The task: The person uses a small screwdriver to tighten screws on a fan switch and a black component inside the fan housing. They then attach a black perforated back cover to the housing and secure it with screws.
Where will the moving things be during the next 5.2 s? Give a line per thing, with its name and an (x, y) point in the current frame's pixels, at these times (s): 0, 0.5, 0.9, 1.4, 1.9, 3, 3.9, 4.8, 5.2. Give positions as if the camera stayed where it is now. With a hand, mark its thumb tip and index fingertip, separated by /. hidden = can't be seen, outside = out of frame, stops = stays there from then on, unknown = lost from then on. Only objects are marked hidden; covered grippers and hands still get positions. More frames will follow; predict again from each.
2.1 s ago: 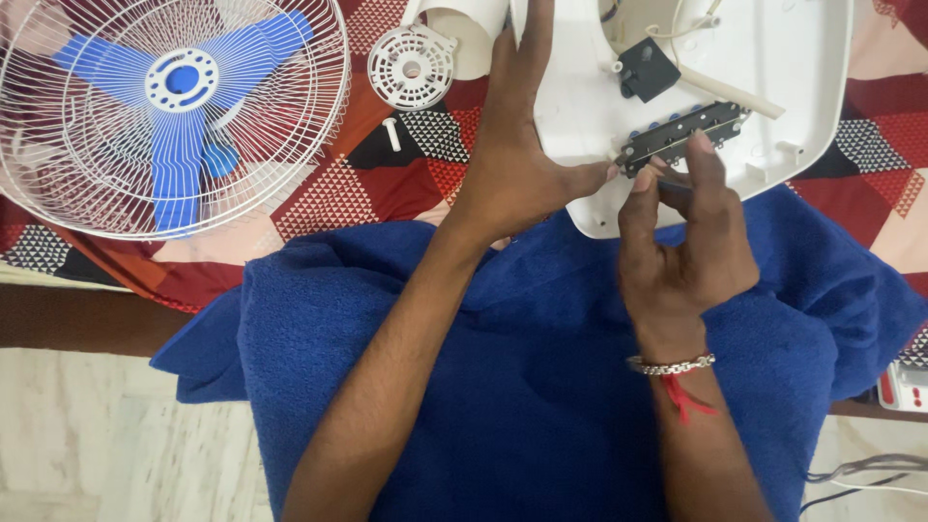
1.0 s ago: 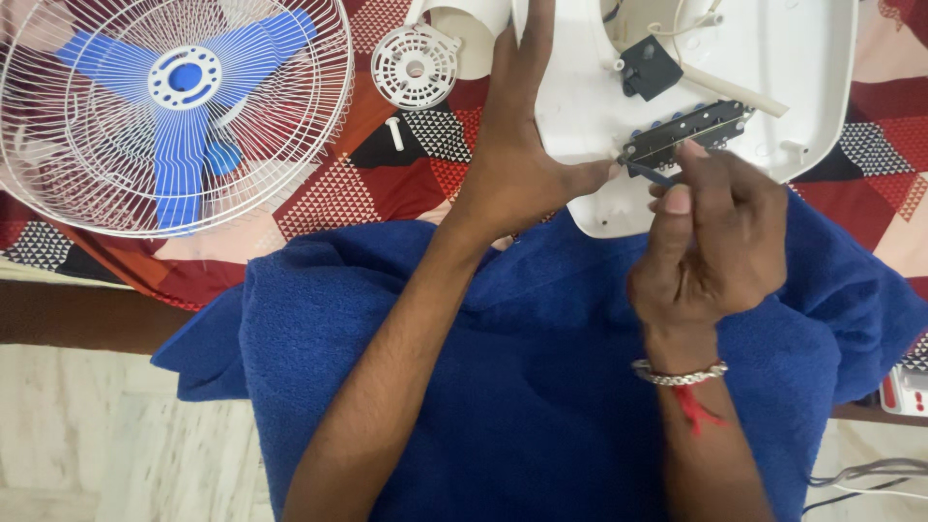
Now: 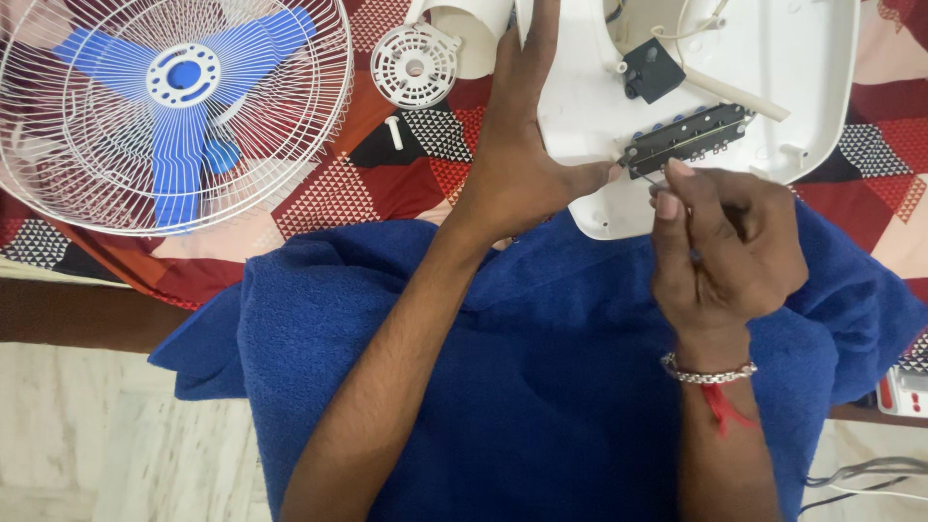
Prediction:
small blue screwdriver: (655, 186) (642, 176) (640, 179) (690, 214) (654, 200) hidden hidden hidden (670, 208)
left hand: (616, 177)/outside (618, 176)/outside (615, 176)/outside (619, 181)/outside (620, 179)/outside (621, 175)/outside (628, 178)/(561, 1) (632, 178)/(568, 0) (626, 176)/(562, 9)
right hand: (666, 184)/(678, 165) (650, 185)/(669, 180) (650, 191)/(664, 185) (651, 176)/(682, 189) (660, 184)/(668, 171) (651, 196)/(671, 204) (676, 225)/(677, 207) (639, 206)/(664, 214) (642, 187)/(672, 201)

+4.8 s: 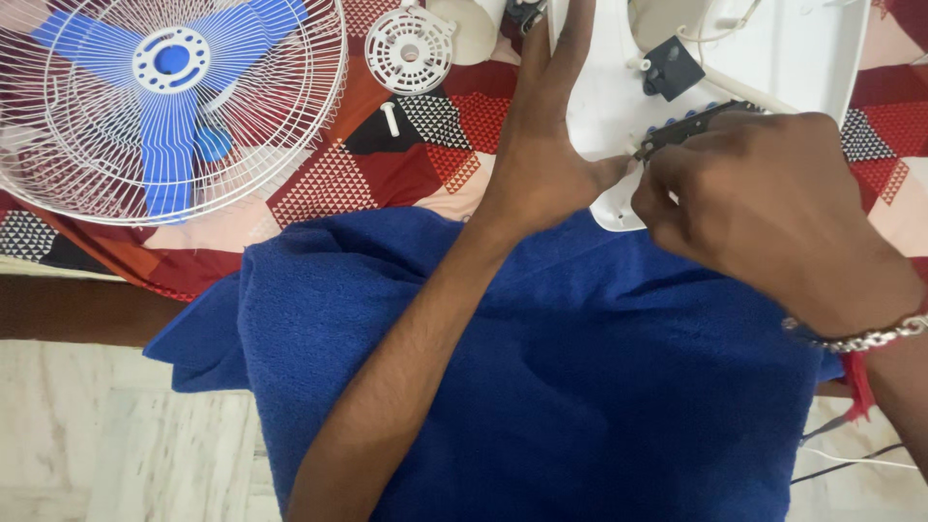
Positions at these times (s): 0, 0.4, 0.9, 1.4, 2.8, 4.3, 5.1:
left hand: (638, 162)/outside (632, 161)/outside (636, 157)/outside (636, 158)/outside (634, 161)/outside (619, 154)/outside (620, 150)/outside
right hand: (648, 190)/(672, 198) (649, 171)/(678, 185) (658, 171)/(686, 167) (657, 185)/(679, 182) (672, 160)/(688, 157) (659, 175)/(669, 190) (674, 172)/(658, 172)

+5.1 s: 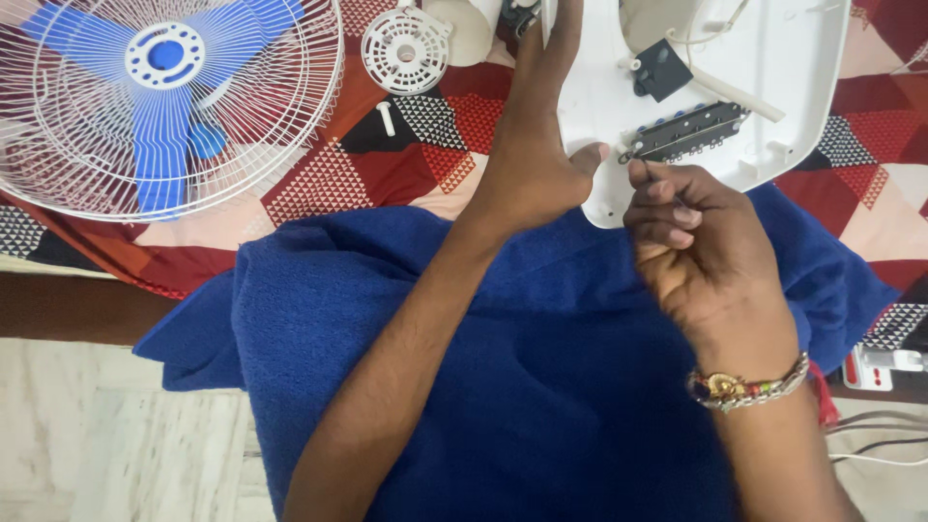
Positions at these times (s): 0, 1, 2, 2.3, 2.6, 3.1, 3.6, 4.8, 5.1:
small blue screwdriver: hidden (699, 185) (680, 160) (669, 199) (667, 195) (664, 192) (667, 190) (663, 187) (659, 188)
left hand: (609, 150)/outside (605, 137)/outside (600, 148)/outside (602, 156)/outside (605, 173)/outside (600, 177)/outside (601, 178)/outside (608, 169)/(574, 10) (605, 170)/(568, 9)
right hand: (660, 171)/(646, 172) (633, 162)/(673, 181) (635, 158)/(648, 110) (614, 189)/(665, 171) (646, 180)/(667, 181) (638, 181)/(659, 165) (643, 178)/(661, 181) (638, 188)/(663, 188) (647, 176)/(672, 171)

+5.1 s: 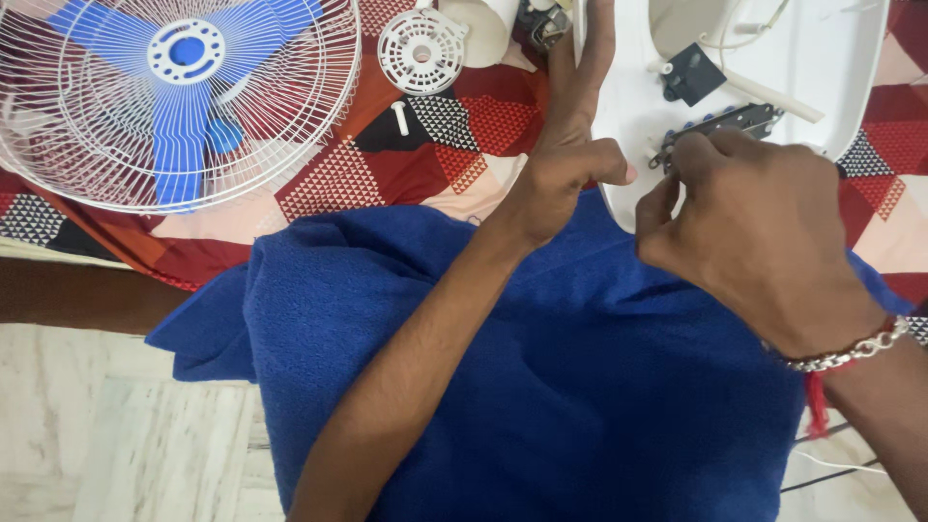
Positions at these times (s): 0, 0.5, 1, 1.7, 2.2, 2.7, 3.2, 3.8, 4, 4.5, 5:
white fan base housing: (731, 80) (726, 82) (732, 80) (731, 84) (730, 79) (685, 74) (675, 77) (641, 122) (651, 114) (657, 120) (666, 142)
small blue screwdriver: (680, 196) (682, 194) (689, 196) (698, 198) (695, 225) (781, 222) (786, 231) (792, 242) stops
black perforated back cover: hidden hidden hidden hidden hidden (847, 117) (847, 117) (745, 95) (732, 104) (921, 59) outside
left hand: (625, 176)/(595, 12) (629, 173)/(600, 14) (632, 172)/(598, 19) (628, 162)/(602, 28) (650, 160)/outside (597, 148)/outside (617, 173)/outside (525, 82)/(483, 10) (534, 83)/(497, 1) (572, 102)/outside (577, 138)/(524, 27)
right hand: (669, 183)/(694, 179) (660, 186)/(690, 195) (675, 174)/(682, 194) (686, 170)/(681, 180) (702, 185)/(686, 187) (776, 231)/(787, 237) (763, 233)/(791, 228) (739, 128)/(788, 129) (758, 145)/(798, 149) outside outside

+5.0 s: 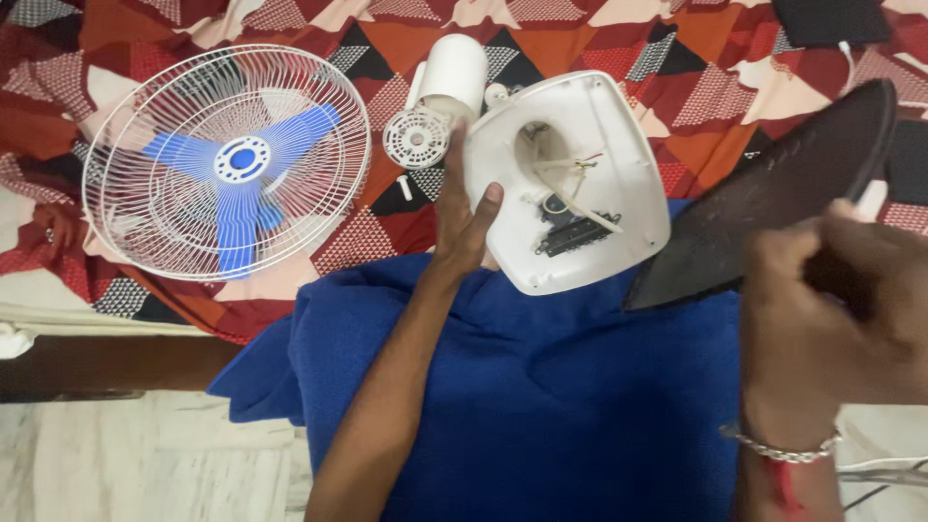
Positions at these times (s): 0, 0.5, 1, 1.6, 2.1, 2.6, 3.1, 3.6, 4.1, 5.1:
white fan base housing: (568, 183) (556, 118) (531, 79) (467, 132) (486, 49) outside outside outside (501, 212) (474, 87)
black perforated back cover: (761, 196) (619, 218) (574, 186) (587, 127) (608, 86) (577, 84) (575, 92) (572, 91) (575, 88) (591, 88)
left hand: (500, 185)/(459, 120) (508, 236)/(520, 165) (501, 180)/(499, 149) (478, 160)/(425, 121) (471, 135)/(459, 87) (527, 161)/(458, 99) (526, 161)/(457, 108) (507, 159)/(454, 108) (487, 157)/(451, 107) (530, 179)/(495, 129)
right hand: (817, 249)/(804, 252) (505, 174)/(502, 169) (621, 146)/(638, 130) (638, 172)/(693, 126) (634, 155)/(690, 122) (636, 137)/(681, 99) (639, 139)/(690, 100) (653, 144)/(685, 103) (650, 225)/(698, 134) (501, 0)/outside

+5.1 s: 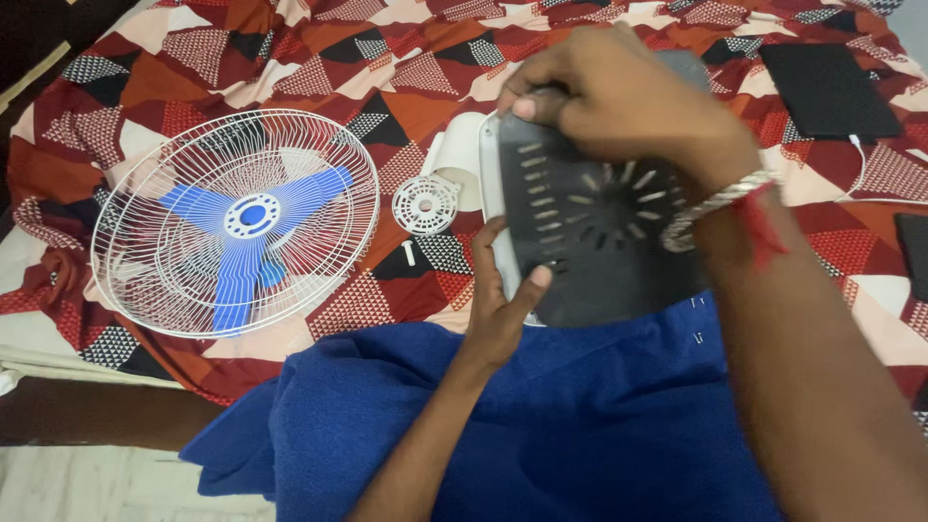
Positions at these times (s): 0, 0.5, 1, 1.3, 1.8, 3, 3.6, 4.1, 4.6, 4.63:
white fan base housing: (493, 181) (599, 317) (591, 323) (585, 324) (578, 211) (564, 210) (570, 209) stops
black perforated back cover: (609, 200) (583, 196) (587, 201) (583, 207) (582, 213) (565, 212) (570, 211) stops
small metal screw: hidden hidden hidden hidden hidden (693, 307) (722, 282) (690, 270) (661, 275) (663, 274)
left hand: (543, 271)/(510, 218) (537, 261)/(509, 227) (541, 260)/(479, 204) (542, 266)/(470, 209) (542, 266)/(477, 207) (561, 265)/(502, 203) (562, 265)/(499, 201) (562, 253)/(499, 194) (566, 246)/(505, 192) (566, 246)/(504, 192)
right hand: (524, 112)/(513, 96) (672, 162)/(709, 124) (647, 223)/(695, 173) (651, 224)/(690, 179) (668, 222)/(695, 193) (724, 311)/(729, 309) (722, 278)/(725, 270) (697, 278)/(705, 268) (665, 283)/(673, 284) (665, 284)/(674, 284)

